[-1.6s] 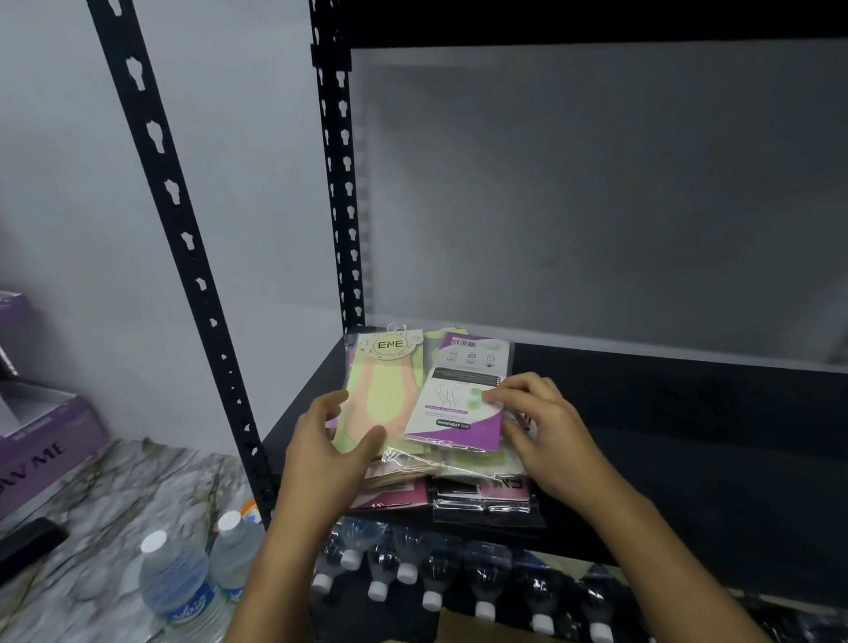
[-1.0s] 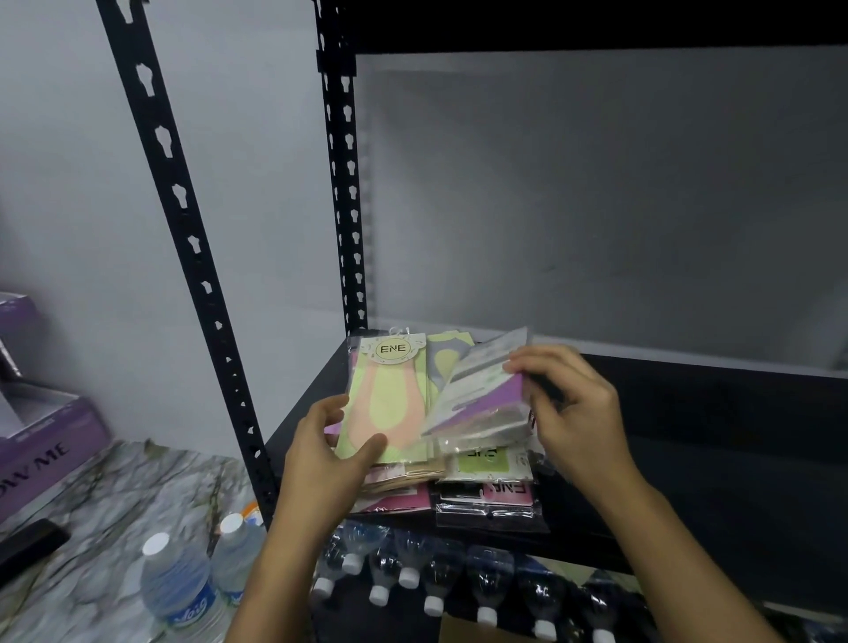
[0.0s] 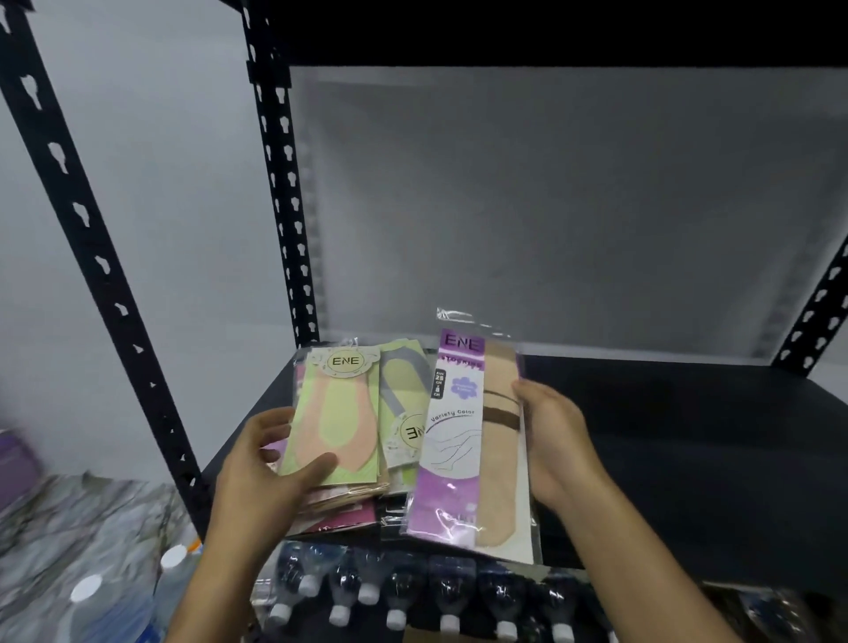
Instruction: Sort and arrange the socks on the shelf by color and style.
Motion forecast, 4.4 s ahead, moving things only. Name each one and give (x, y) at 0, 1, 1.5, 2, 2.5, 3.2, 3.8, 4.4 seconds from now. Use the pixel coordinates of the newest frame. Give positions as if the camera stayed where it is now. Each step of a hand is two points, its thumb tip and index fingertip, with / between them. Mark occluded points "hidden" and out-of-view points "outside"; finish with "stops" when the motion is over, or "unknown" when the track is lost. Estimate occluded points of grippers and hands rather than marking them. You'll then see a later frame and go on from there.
pink liner socks on green card: (337, 416) (353, 376) (599, 437) (698, 448) (710, 443) (715, 457) stops
tan socks in purple packet: (470, 441) (515, 414) (735, 460) outside (841, 469) (813, 468) (812, 458) (812, 458)
white liner socks on green card: hidden hidden (366, 431) (366, 431) (366, 431) (366, 431) (366, 431) (332, 416)
gray liner socks on green card: (404, 404) (404, 404) (404, 404) (404, 404) (404, 404) (404, 404) (404, 404) (417, 429)
left hand: (336, 460)/(298, 413) (341, 428)/(323, 386) (600, 481)/(566, 440) (718, 482)/(674, 449) (736, 473)/(688, 452) (729, 471)/(672, 440) (660, 452)/(621, 417) (341, 432)/(310, 407)
right hand: (512, 386)/(494, 388) (518, 419)/(519, 375) (776, 457)/(773, 437) outside outside outside (754, 468)/(755, 459) (458, 420)/(465, 419)

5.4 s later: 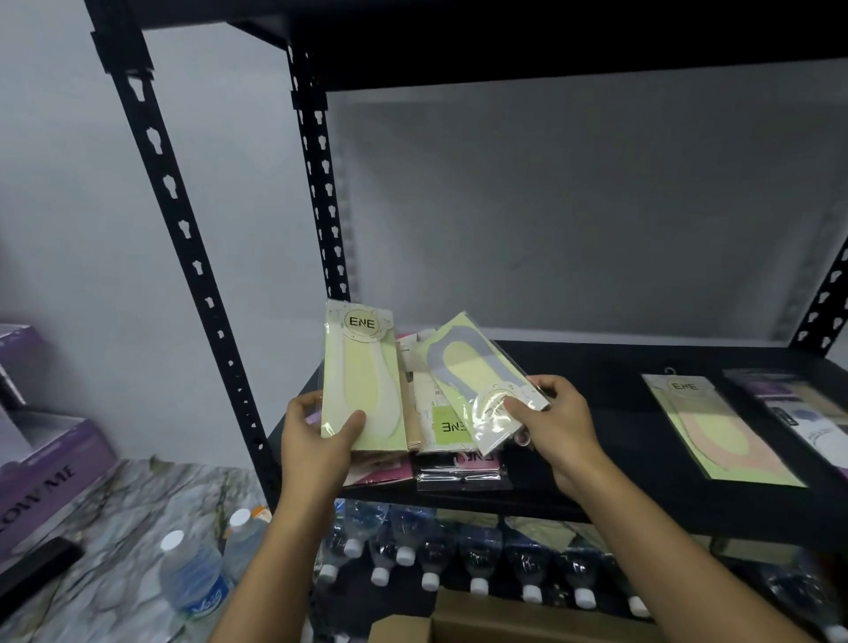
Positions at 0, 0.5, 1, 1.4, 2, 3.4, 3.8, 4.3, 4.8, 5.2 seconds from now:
white liner socks on green card: (363, 377) (408, 368) (569, 381) (709, 411) (751, 425) (807, 448) hidden hidden hidden hidden
gray liner socks on green card: (478, 379) (543, 356) (690, 367) (832, 398) outside (799, 386) (769, 382) (760, 403) (733, 429) (722, 418)
left hand: (362, 412)/(331, 391) (409, 414)/(376, 393) (555, 422)/(525, 397) (692, 452)/(663, 427) (745, 446)/(689, 428) (758, 355)/(761, 353) (718, 376)/(713, 377) (718, 400)/(707, 385) (713, 430)/(687, 425) (667, 404)/(636, 382)
right hand: (506, 402)/(521, 384) (575, 391)/(594, 374) (737, 413)/(757, 397) outside outside outside (790, 422)/(790, 408) (787, 412)/(790, 401) (756, 439)/(764, 455) (705, 417)/(708, 406)

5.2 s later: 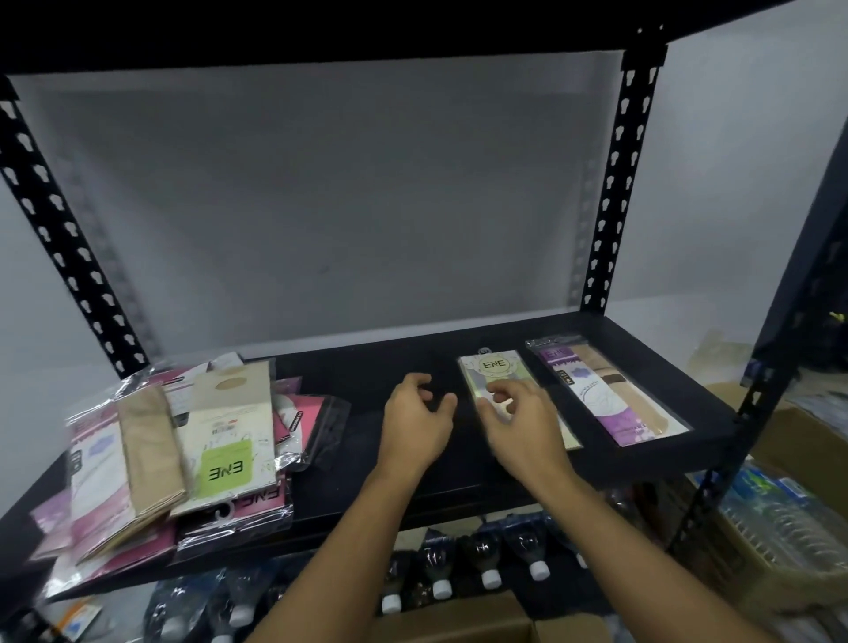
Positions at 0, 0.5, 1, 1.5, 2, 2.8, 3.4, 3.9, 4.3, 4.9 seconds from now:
tan socks in pink packet: (125, 464) (125, 464) (134, 464) (104, 460) (131, 428) (336, 405) (424, 423) stops
peach liner socks on green card: (228, 435) (228, 435) (226, 429) (256, 429) (276, 396) (440, 374) (536, 376) (524, 387) (490, 389) (451, 455)
left hand: (452, 392)/(430, 374) (253, 413)/(238, 387) (95, 498)/(55, 498) (71, 505)/(39, 488) (87, 504)/(66, 470) (308, 463)/(292, 432) (408, 442)/(394, 433) (411, 427)/(401, 418) (422, 393)/(427, 394) (430, 425)/(448, 438)
right hand: (481, 399)/(487, 386) (300, 419)/(311, 404) (205, 449)/(257, 418) (229, 453)/(283, 423) (296, 407)/(309, 388) (460, 392)/(473, 371) (562, 396)/(574, 379) (548, 404)/(563, 390) (519, 410)/(530, 389) (515, 432)/(520, 431)

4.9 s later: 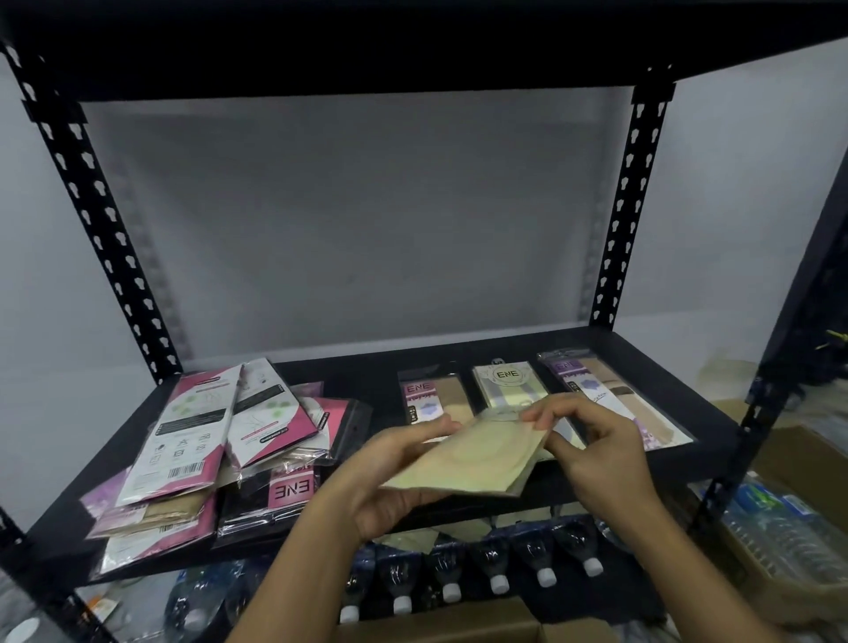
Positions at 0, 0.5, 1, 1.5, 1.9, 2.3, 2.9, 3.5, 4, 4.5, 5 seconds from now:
peach liner socks on green card: (474, 453) (452, 434) (463, 444) (539, 403) (533, 411) (526, 410) stops
black socks in pink packet: (186, 432) (186, 432) (186, 432) (186, 432) (186, 432) (186, 432) (193, 411) (183, 436) (177, 445) (191, 439) (222, 419)
black socks in pink packet: (268, 411) (268, 411) (268, 411) (268, 411) (268, 411) (268, 411) (268, 411) (251, 412) (287, 395) (294, 386) (323, 372)
left hand: (457, 426)/(471, 439) (428, 423)/(423, 394) (435, 436)/(415, 408) (513, 393)/(505, 389) (512, 399)/(504, 402) (478, 380)/(472, 382) (216, 416)/(193, 405) (163, 469)/(138, 463) (145, 475)/(130, 467) (159, 474)/(146, 460) (192, 486)/(174, 457)
right hand: (533, 435)/(539, 432) (539, 412)/(542, 387) (492, 437)/(494, 435) (566, 395)/(567, 389) (562, 404)/(563, 408) (524, 381)/(521, 383) (308, 411)/(316, 409) (273, 430)/(273, 421) (310, 423)/(313, 411) (317, 426)/(322, 408) (352, 427)/(354, 406)

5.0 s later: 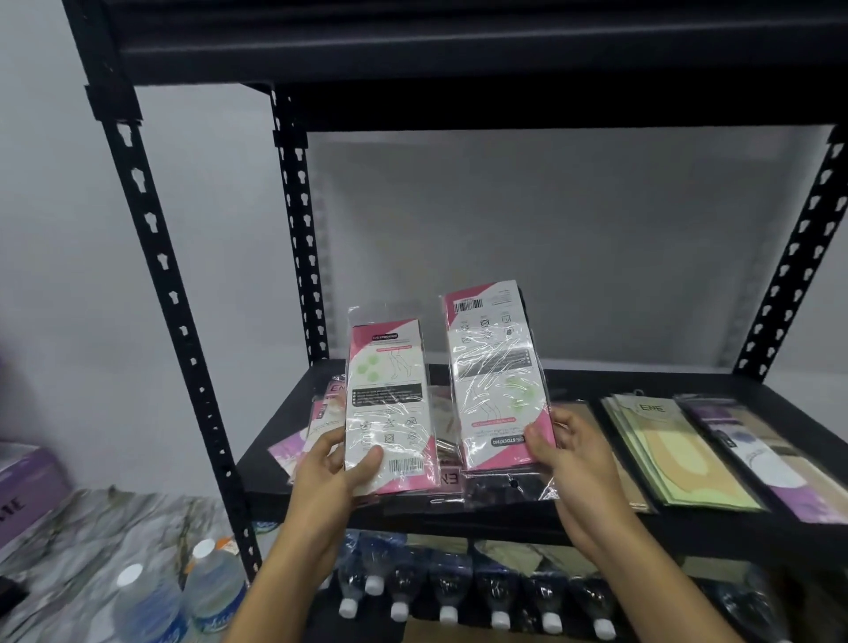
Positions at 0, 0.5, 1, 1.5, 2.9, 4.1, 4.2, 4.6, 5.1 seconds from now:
black socks in pink packet: (390, 404) (403, 411) (405, 414) (413, 413) (401, 424) (454, 417) (476, 427) (513, 435) (516, 441)
black socks in pink packet: (498, 378) (529, 380) (543, 386) (555, 388) (561, 391) (622, 380) (635, 383) (679, 387) (677, 389)
left hand: (385, 456)/(365, 429) (399, 465)/(378, 432) (402, 462)/(380, 431) (408, 448)/(392, 426) (404, 480)/(408, 431) (439, 442)/(428, 431) (464, 446)/(449, 437) (503, 446)/(488, 452) (502, 447)/(476, 433)
right hand: (525, 432)/(528, 413) (558, 438)/(565, 415) (569, 441)/(571, 418) (584, 446)/(586, 423) (591, 450)/(594, 426) (652, 445)/(656, 418) (666, 447)/(669, 421) (710, 455)/(717, 425) (707, 459)/(716, 427)

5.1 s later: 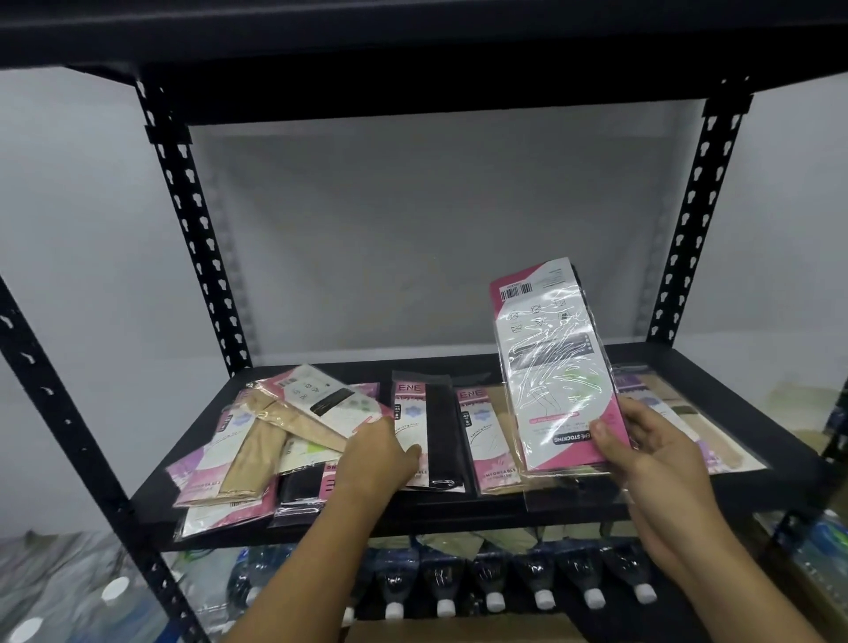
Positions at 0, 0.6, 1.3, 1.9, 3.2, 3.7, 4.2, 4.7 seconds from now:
black socks in pink packet: (428, 432) (419, 400) (419, 400) (419, 400) hidden hidden hidden hidden
black socks in pink packet: (558, 366) (501, 381) (480, 387) (475, 432) (426, 429) (418, 424) stops
tan socks in pink and white packet: (322, 404) (322, 404) (322, 404) (322, 404) (322, 404) (322, 404) (265, 407) (217, 407)
left hand: (415, 441)/(391, 429) (457, 411)/(458, 413) (420, 402)/(421, 398) (435, 443)/(430, 433) (395, 411)/(390, 411) (327, 426)/(310, 415) (283, 430)/(267, 415) (240, 435)/(224, 416)
right hand: (587, 431)/(592, 399) (533, 441)/(533, 413) (545, 408)/(508, 440) (508, 442)/(500, 431) (446, 412)/(455, 408) (385, 415)/(395, 400) (322, 441)/(337, 412) (310, 409)/(304, 410)

